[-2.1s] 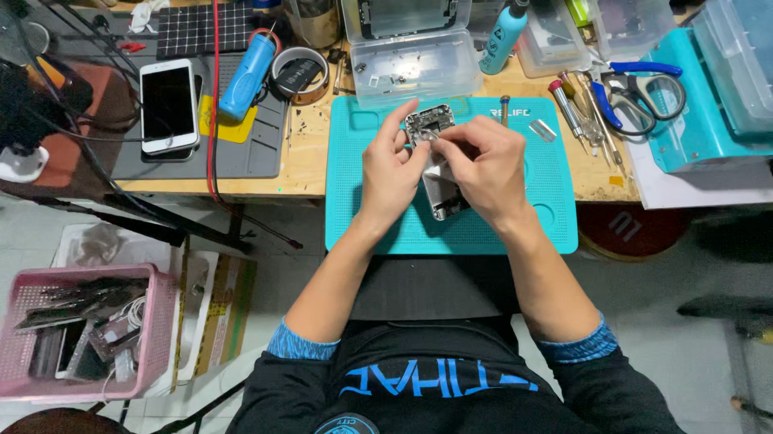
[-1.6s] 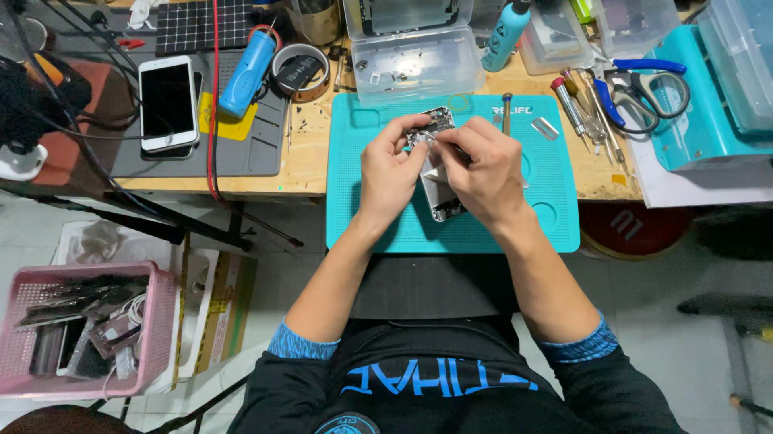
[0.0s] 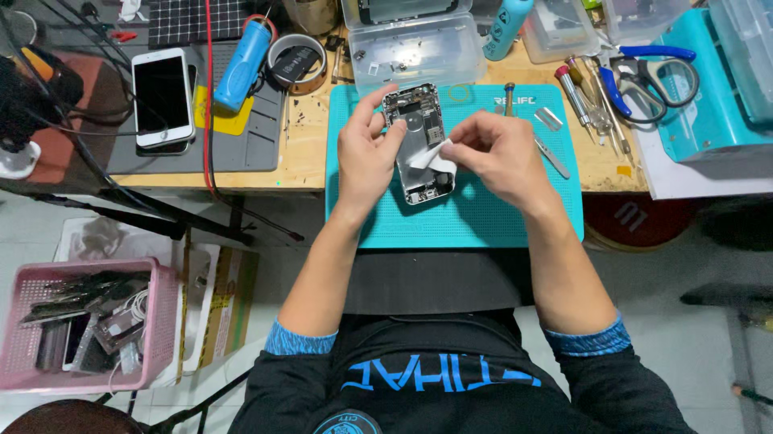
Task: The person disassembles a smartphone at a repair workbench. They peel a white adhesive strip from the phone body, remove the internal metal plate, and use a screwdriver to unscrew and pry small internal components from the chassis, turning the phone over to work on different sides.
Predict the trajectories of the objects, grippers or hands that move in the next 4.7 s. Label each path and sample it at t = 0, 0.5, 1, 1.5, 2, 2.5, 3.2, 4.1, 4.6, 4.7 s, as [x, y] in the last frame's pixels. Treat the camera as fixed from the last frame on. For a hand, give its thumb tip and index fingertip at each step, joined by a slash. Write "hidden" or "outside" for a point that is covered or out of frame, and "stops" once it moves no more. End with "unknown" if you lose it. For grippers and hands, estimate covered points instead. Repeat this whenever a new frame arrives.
open smartphone chassis: [418, 143] [431, 147] [441, 148] [407, 126] [408, 129] [413, 130] [412, 128] [417, 130] [422, 132] [424, 132]
white wipe cloth: [435, 157] [532, 104] stops
left hand: [401, 123]/[394, 86] [415, 124]/[414, 97] [447, 137]/[443, 118] [425, 120]/[421, 114] [427, 123]/[418, 120] [431, 125]/[419, 118] [427, 126]/[427, 120] [436, 131]/[432, 122] [442, 133]/[437, 124] [442, 133]/[437, 124]
right hand: [449, 150]/[451, 144] [461, 122]/[459, 110] [462, 126]/[461, 122] [463, 148]/[449, 138] [451, 146]/[448, 141] [450, 144]/[452, 140] [450, 148]/[451, 145] [444, 156]/[444, 154] [451, 157]/[450, 155] [451, 156]/[450, 154]

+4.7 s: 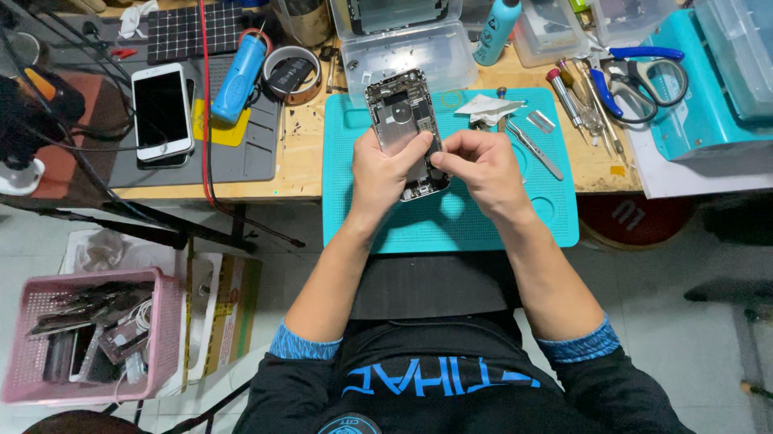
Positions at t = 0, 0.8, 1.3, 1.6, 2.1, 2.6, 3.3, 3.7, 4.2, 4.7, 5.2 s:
open smartphone chassis: [408, 135] [400, 128] [395, 133] [395, 130] [393, 130] [392, 128] [413, 129] [436, 141] [435, 153] [456, 141] [449, 147]
left hand: [425, 136]/[420, 127] [417, 121]/[418, 119] [407, 119]/[408, 118] [411, 119]/[413, 115] [411, 121]/[410, 119] [413, 124]/[411, 121] [384, 114]/[382, 106] [415, 136]/[403, 121] [416, 141]/[405, 130] [430, 143]/[419, 138] [431, 143]/[430, 136]
right hand: [435, 157]/[435, 156] [433, 157]/[431, 139] [429, 164]/[428, 141] [433, 158]/[433, 135] [431, 154]/[434, 135] [432, 150]/[438, 142] [453, 124]/[454, 108] [451, 128]/[462, 98] [444, 138]/[460, 102] [448, 130]/[461, 105] [445, 141]/[453, 116]

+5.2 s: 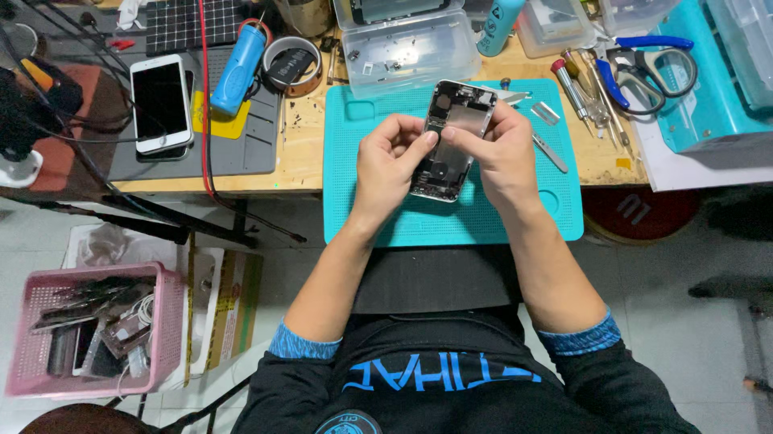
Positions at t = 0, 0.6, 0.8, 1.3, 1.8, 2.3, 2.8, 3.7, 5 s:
open smartphone chassis: [451, 141] [452, 145] [455, 148] [459, 148] [462, 149] [464, 149] [464, 148] [462, 145] [426, 103]
left hand: [433, 137]/[432, 130] [433, 136]/[431, 131] [432, 137]/[435, 129] [441, 143]/[438, 126] [443, 144]/[441, 127] [443, 144]/[441, 127] [446, 142]/[444, 125] [444, 139]/[441, 124] [408, 127]/[396, 105]
right hand: [447, 135]/[455, 109] [449, 134]/[452, 107] [453, 132]/[456, 109] [449, 134]/[462, 91] [449, 134]/[461, 91] [447, 135]/[464, 83] [449, 135]/[464, 85] [452, 131]/[463, 85] [443, 138]/[445, 122]

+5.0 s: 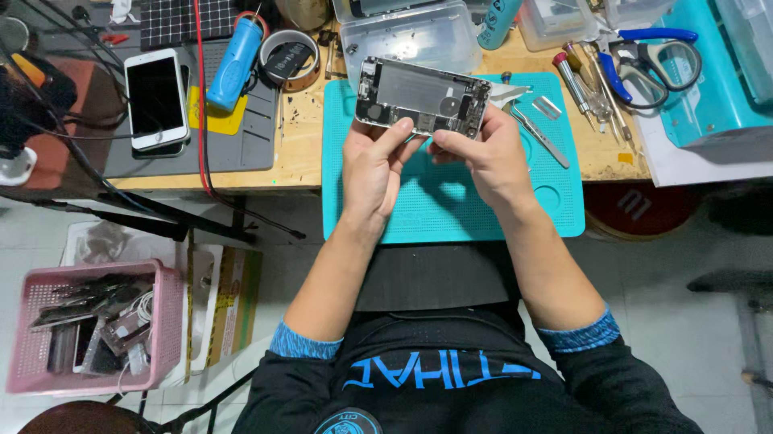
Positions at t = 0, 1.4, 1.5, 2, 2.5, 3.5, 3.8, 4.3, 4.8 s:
open smartphone chassis: [423, 98] [430, 151] [428, 153] [430, 155] [426, 151] [432, 143] [431, 142] [442, 159] [442, 163]
left hand: [405, 122]/[392, 100] [422, 123]/[427, 119] [420, 123]/[425, 119] [424, 125]/[417, 98] [418, 119]/[411, 117] [420, 112]/[410, 89] [428, 120]/[427, 115] [438, 129]/[436, 132] [438, 129]/[433, 138]
right hand: [440, 133]/[442, 116] [451, 129]/[453, 119] [449, 131]/[453, 121] [452, 130]/[456, 120] [447, 126]/[451, 119] [457, 120]/[459, 112] [451, 122]/[455, 111] [448, 121]/[447, 114] [449, 125]/[448, 116]

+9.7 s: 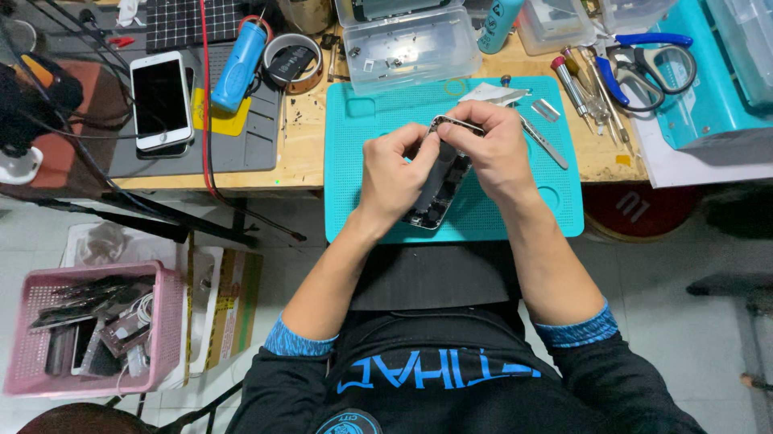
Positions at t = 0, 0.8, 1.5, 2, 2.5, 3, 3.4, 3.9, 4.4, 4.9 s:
open smartphone chassis: [442, 171] [443, 172] [443, 172] [442, 171] [444, 172] [444, 172] [432, 163] [424, 158] [417, 154] [411, 152]
left hand: [436, 134]/[434, 141] [436, 135]/[437, 141] [434, 134]/[431, 143] [433, 134]/[432, 142] [439, 138]/[436, 145] [438, 138]/[435, 144] [426, 131]/[424, 134] [421, 130]/[421, 125] [427, 134]/[424, 119] [417, 127]/[420, 118]

